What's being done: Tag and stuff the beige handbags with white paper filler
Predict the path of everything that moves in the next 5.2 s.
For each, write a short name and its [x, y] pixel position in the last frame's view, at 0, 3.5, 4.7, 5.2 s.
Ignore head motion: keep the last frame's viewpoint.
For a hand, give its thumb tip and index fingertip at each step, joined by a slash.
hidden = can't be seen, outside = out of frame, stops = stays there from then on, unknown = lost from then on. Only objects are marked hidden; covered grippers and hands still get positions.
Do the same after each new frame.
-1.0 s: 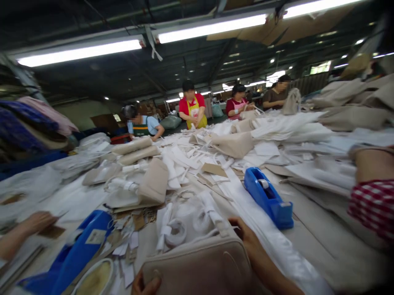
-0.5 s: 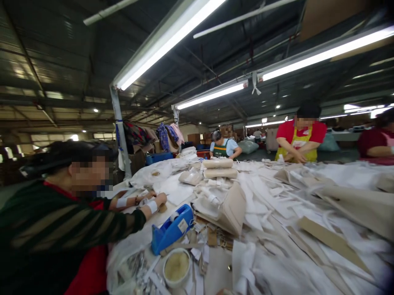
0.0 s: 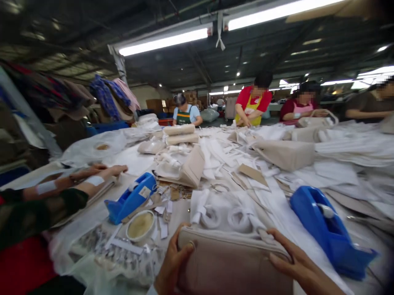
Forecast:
beige handbag with white-wrapped handles: [229, 258] [231, 241] [234, 235] [227, 231]

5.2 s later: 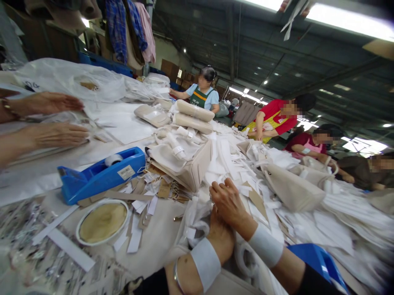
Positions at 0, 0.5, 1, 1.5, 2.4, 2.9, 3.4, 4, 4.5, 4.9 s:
beige handbag with white-wrapped handles: [223, 279] [218, 283] [214, 288] [208, 283] hidden hidden hidden [230, 276] outside outside
brown paper hang tag with string: hidden hidden hidden hidden hidden [146, 176] [147, 166] [254, 156] [296, 221] [295, 218]
right hand: [214, 195]/[213, 197] [225, 194]/[212, 201] [239, 232]/[243, 218] [241, 236]/[239, 221] [160, 187]/[156, 191] [150, 177]/[148, 180] [156, 169]/[156, 172] [261, 164]/[258, 169] [312, 231]/[303, 232] [303, 229]/[299, 222]

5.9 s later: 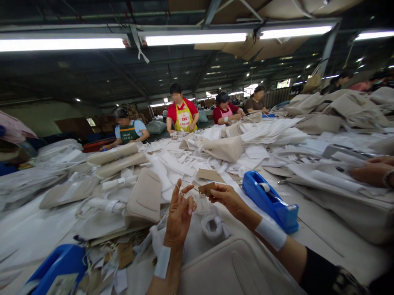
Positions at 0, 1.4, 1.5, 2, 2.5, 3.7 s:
brown paper hang tag with string: [207, 188] [198, 198] [197, 197] [192, 197] [194, 196] [192, 202]
left hand: [186, 197]/[180, 181] [182, 196]/[176, 185] [179, 197]/[175, 187] [180, 192]/[188, 191] [187, 198]/[180, 191] [185, 215]/[187, 207]
right hand: [210, 192]/[207, 191] [195, 197]/[189, 201] [192, 192]/[191, 198] [188, 199]/[193, 201] [188, 195]/[193, 197] [188, 202]/[193, 202]

